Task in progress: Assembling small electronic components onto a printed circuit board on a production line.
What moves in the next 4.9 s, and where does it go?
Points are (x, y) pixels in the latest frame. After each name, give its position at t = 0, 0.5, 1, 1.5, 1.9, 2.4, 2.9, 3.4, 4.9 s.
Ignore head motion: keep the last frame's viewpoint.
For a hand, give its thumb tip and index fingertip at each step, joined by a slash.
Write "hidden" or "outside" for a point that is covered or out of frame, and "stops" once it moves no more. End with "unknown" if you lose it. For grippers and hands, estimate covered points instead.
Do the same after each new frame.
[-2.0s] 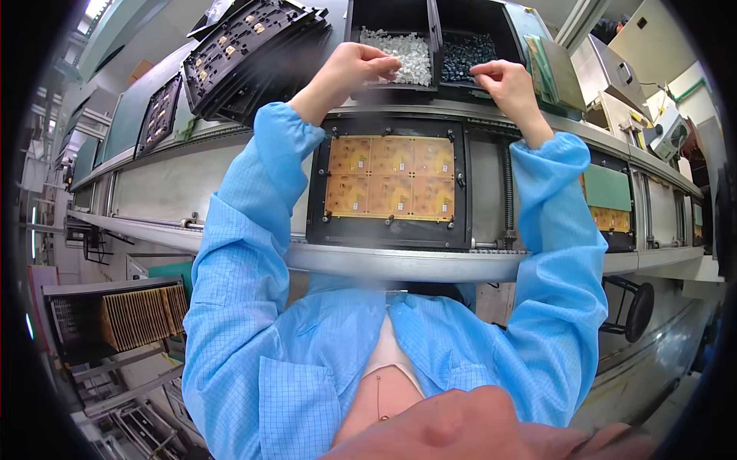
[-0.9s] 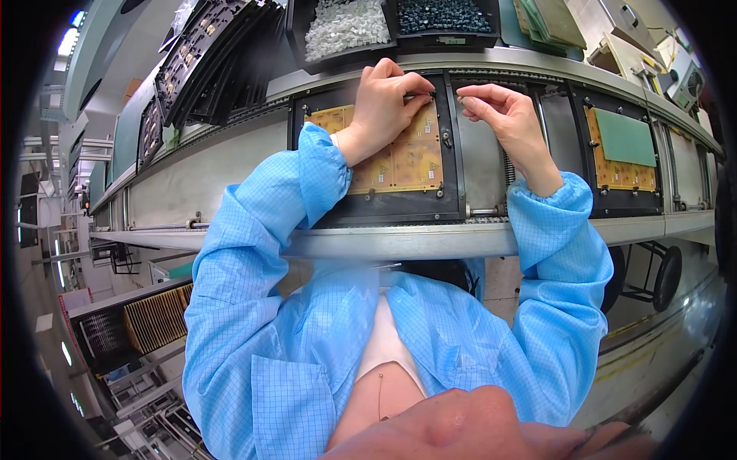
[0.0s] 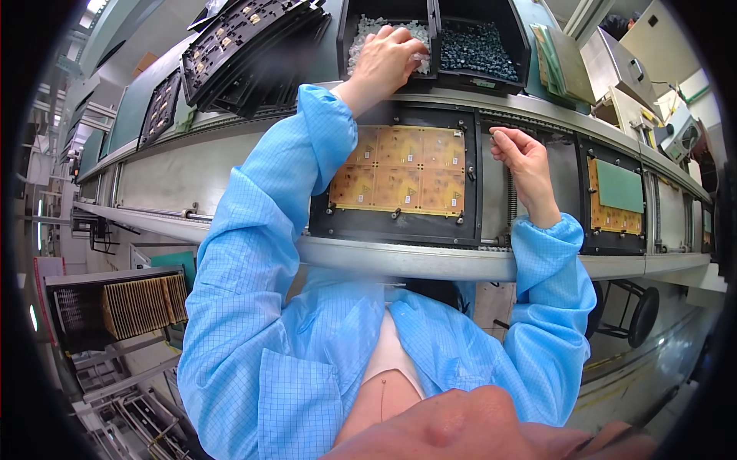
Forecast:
small dark capacitor: (492, 135) (484, 134) (464, 129) (469, 141) (463, 137) (458, 141) (466, 147) (467, 146) (419, 150)
small white connector: hidden hidden hidden (384, 103) (391, 132) (382, 125) (381, 126) (375, 125) (343, 141)
left hand: (416, 59)/(421, 52) (419, 52)/(418, 47) (401, 56)/(397, 52) (398, 95)/(406, 95) (410, 128)/(417, 129) (406, 120)/(415, 120) (405, 120)/(414, 115) (400, 120)/(410, 116) (364, 141)/(372, 135)
right hand: (499, 135)/(491, 129) (493, 137)/(487, 134) (482, 134)/(476, 130) (497, 144)/(488, 134) (488, 145)/(483, 137) (488, 146)/(485, 141) (496, 152)/(496, 142) (498, 152)/(497, 140) (465, 50)/(460, 42)

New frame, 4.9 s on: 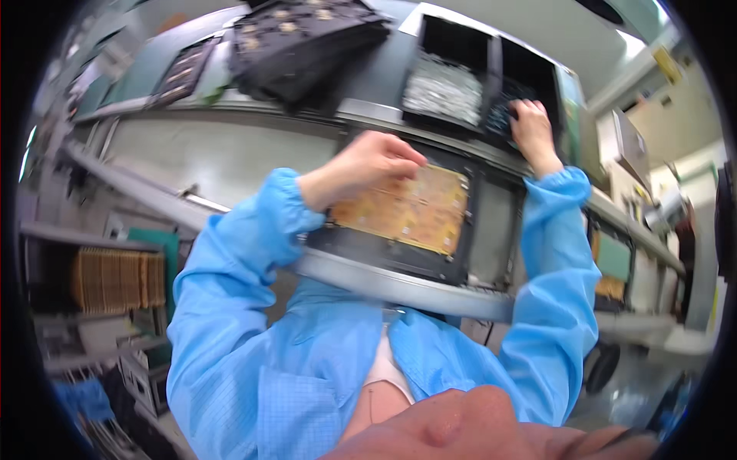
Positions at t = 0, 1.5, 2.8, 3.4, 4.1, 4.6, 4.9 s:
small white connector: (423, 164) (477, 209) (477, 228) stops
small dark capacitor: hidden (503, 189) (478, 229) (479, 234) (488, 237) stops
left hand: (416, 169)/(422, 165) (459, 198)/(465, 194) (448, 122)/(444, 118) (458, 124)/(455, 123) (478, 114)/(473, 114) (447, 171)/(451, 169) (449, 174)/(453, 171)
right hand: (516, 115)/(513, 107) (499, 181)/(499, 175) (481, 235)/(479, 229) (486, 238)/(487, 235) (490, 233)/(494, 232) (533, 140)/(533, 136) (533, 136)/(533, 133)

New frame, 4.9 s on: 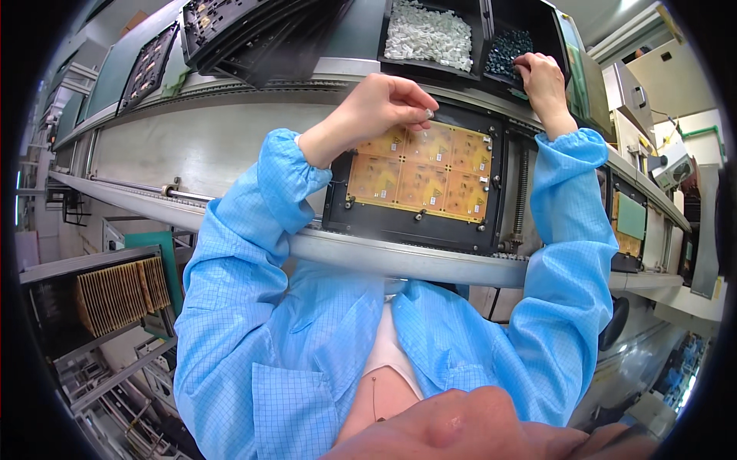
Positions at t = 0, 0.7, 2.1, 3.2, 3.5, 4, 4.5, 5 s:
small white connector: (430, 113) (449, 149) (448, 108) (462, 124) stops
small dark capacitor: hidden (461, 152) (497, 125) (487, 133) (481, 138) (480, 140) (460, 138) (460, 143)
left hand: (427, 115)/(432, 112) (429, 146)/(434, 138) (428, 107)/(439, 102) (429, 108)/(426, 105) (421, 44)/(413, 42) (439, 58)/(434, 52) (418, 119)/(419, 112) (420, 121)/(422, 117)
right hand: (518, 62)/(518, 60) (453, 153)/(449, 143) (474, 117)/(472, 109) (474, 122)/(470, 118) (483, 132)/(476, 125) (487, 136)/(480, 128) (484, 137)/(481, 131) (492, 141)/(491, 135)

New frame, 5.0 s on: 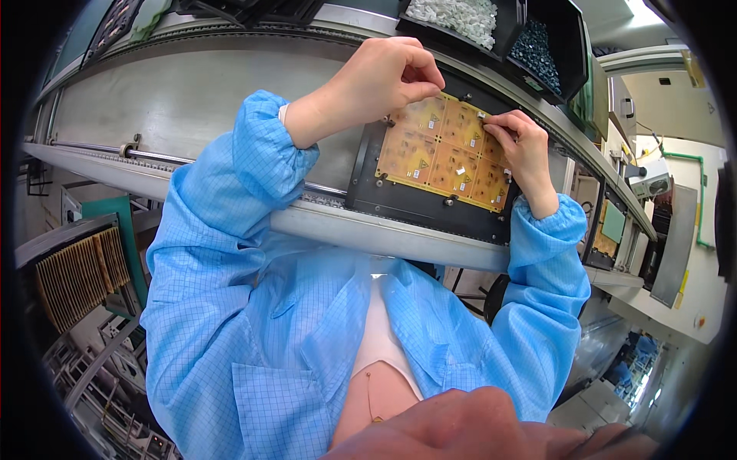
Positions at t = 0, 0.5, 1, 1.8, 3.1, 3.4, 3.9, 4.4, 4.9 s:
small dark capacitor: (484, 122) (484, 124) (490, 123) (469, 109) stops
small white connector: hidden hidden hidden hidden hidden (491, 121) (433, 104) (430, 112) (437, 109)
small dark capacitor: hidden hidden hidden (518, 52) (525, 115) (536, 113) (478, 87) (483, 89) (488, 86)
left hand: (431, 90)/(433, 85) (431, 91)/(432, 87) (435, 89)/(437, 86) (441, 113)/(445, 110) (467, 119)/(470, 110) (442, 110)/(443, 112) (399, 97)/(402, 96) (399, 108)/(402, 101) (408, 101)/(407, 94)
right hand: (492, 126)/(491, 120) (494, 128)/(494, 122) (496, 125)/(498, 121) (521, 51)/(521, 45) (516, 124)/(514, 111) (534, 119)/(534, 109) (480, 95)/(477, 82) (485, 98)/(480, 86) (490, 94)/(486, 80)

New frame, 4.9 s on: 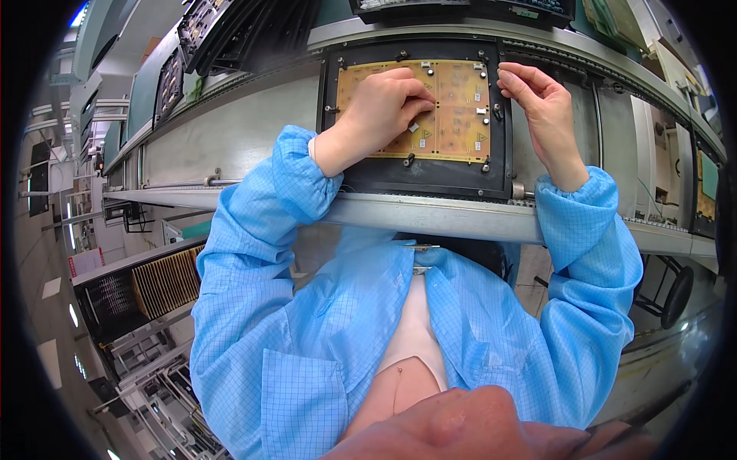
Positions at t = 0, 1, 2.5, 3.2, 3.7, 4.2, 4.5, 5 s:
small white connector: (413, 128) hidden hidden hidden (436, 95) (444, 84) (441, 83) (457, 86)
small white connector: (432, 109) (484, 139) stops
small dark capacitor: (500, 69) (479, 130) (472, 149) (483, 148) stops
small dark capacitor: hidden hidden hidden hidden hidden outside (526, 14) (513, 63)
left hand: (429, 106)/(428, 100) (433, 131)/(431, 121) (447, 109)/(450, 103) (442, 106)/(446, 99) (434, 102)/(442, 96) (434, 82)/(446, 76) (435, 81)/(442, 74) (433, 96)/(446, 87)
right hand: (505, 77)/(500, 64) (494, 135)/(486, 121) (507, 153)/(496, 132) (551, 76)/(550, 61) (541, 18)/(543, 13) (546, 2)/outside (535, 24)/(531, 12) (527, 71)/(518, 60)

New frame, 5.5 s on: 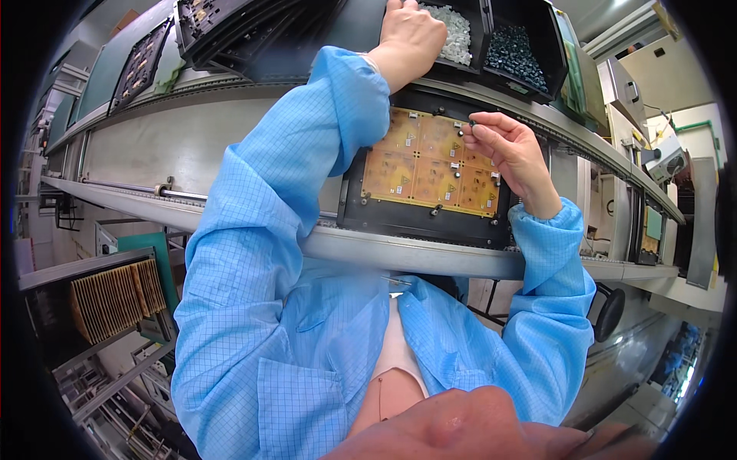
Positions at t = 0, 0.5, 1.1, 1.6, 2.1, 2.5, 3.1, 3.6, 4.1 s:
small dark capacitor: (471, 122) (426, 122) (434, 127) (453, 129) (462, 126) stops
small white connector: hidden hidden hidden hidden (446, 106) (436, 152) (452, 149) (481, 107) (484, 85)
left hand: (425, 37)/(423, 36) (435, 52)/(433, 54) (458, 43)/(459, 44) (481, 40)/(475, 38) (440, 107)/(450, 101) (434, 156)/(441, 146) (449, 151)/(449, 140) (435, 132)/(433, 125) (441, 138)/(435, 140)
right hand: (481, 127)/(471, 115) (441, 129)/(436, 121) (452, 130)/(448, 123) (475, 127)/(470, 119) (528, 71)/(525, 66) (533, 60)/(529, 54) (463, 153)/(456, 148) (486, 105)/(479, 108) (489, 85)/(485, 79)

